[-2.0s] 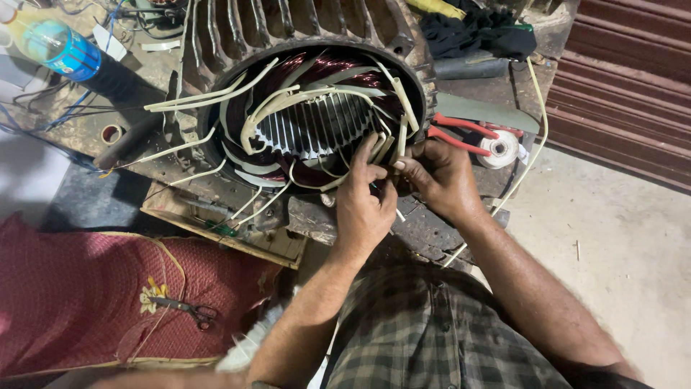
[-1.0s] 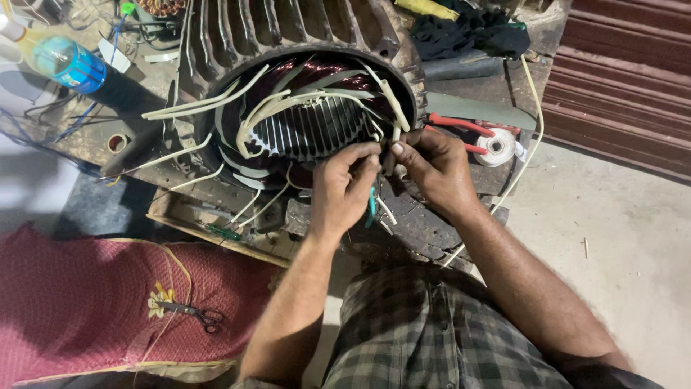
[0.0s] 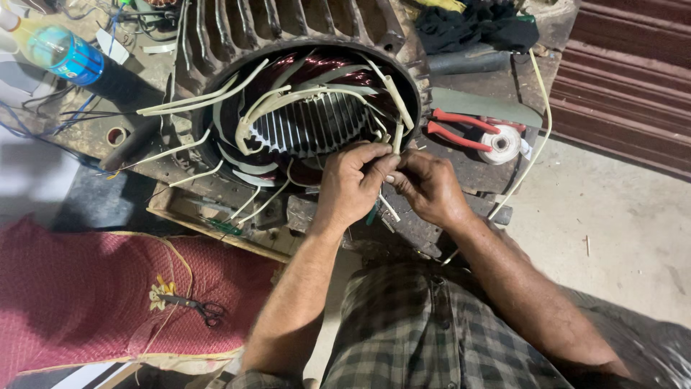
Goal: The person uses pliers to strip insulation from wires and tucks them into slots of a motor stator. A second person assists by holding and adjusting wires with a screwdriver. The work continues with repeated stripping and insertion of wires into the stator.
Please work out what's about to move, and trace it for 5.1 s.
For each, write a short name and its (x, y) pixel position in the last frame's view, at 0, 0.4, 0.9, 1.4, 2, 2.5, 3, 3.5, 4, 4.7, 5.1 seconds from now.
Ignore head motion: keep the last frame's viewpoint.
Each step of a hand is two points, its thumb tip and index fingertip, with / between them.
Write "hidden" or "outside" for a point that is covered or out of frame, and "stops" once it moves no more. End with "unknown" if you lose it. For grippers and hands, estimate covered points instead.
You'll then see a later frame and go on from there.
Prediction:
thick cream-sleeved lead wire: (397, 137) (402, 140) (395, 141) (398, 139) (399, 136) (405, 141) (405, 141) (418, 135) (413, 143) stops
left hand: (397, 159)/(392, 149) (397, 160)/(394, 154) (362, 157)/(364, 146) (380, 182)/(384, 171) (381, 171)/(384, 168) (355, 214)/(344, 193) (368, 208)/(370, 196) (383, 215)/(378, 205) (379, 202)/(373, 164) (371, 185)/(371, 178) (365, 187)/(367, 178)
right hand: (387, 176)/(396, 171) (388, 173)/(392, 170) (405, 141)/(406, 132) (393, 154)/(394, 122) (385, 157)/(394, 122) (408, 191)/(411, 184) (392, 197)/(385, 177) (408, 160)/(412, 156) (387, 217)/(391, 196) (386, 177)/(394, 172) (386, 185)/(388, 178)

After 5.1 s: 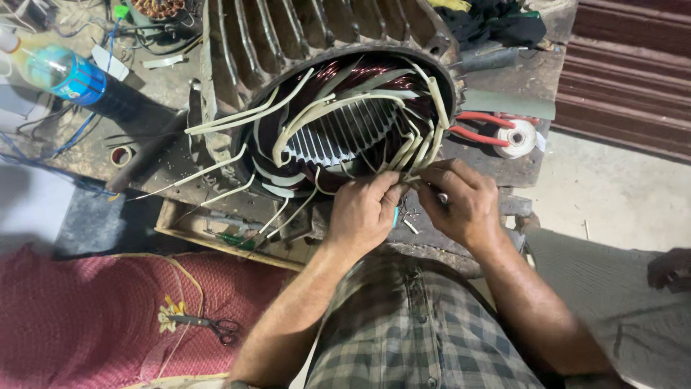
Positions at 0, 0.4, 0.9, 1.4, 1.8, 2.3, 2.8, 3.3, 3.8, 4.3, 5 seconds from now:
left hand: (397, 185)/(398, 177) (403, 186)/(404, 175) (405, 181)/(402, 176) (422, 188)/(415, 183) (415, 189)/(410, 182) (416, 188)/(416, 176) (413, 188)/(408, 177) (410, 189)/(406, 175) (410, 182)/(409, 167) (407, 193)/(408, 161) (387, 205)/(395, 165)
right hand: (419, 182)/(423, 175) (415, 189)/(414, 180) (424, 175)/(421, 168) (432, 148)/(432, 137) (429, 171)/(425, 152) (440, 163)/(431, 150) (435, 176)/(428, 162) (430, 167)/(429, 159) (429, 151)/(431, 155) (428, 152)/(427, 156) (414, 173)/(413, 178)

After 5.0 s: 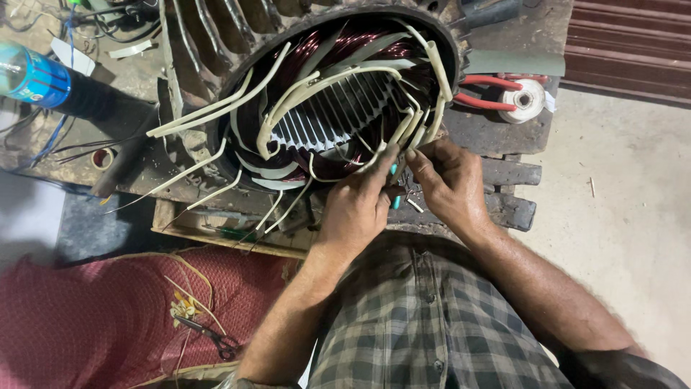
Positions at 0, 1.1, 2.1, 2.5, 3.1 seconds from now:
left hand: (385, 191)/(390, 148) (382, 209)/(383, 208) (382, 182)/(377, 172) (381, 182)/(371, 173) (360, 173)/(357, 167)
right hand: (412, 155)/(412, 160) (412, 155)/(422, 140) (404, 147)/(429, 101) (404, 149)/(434, 101) (403, 140)/(433, 89)

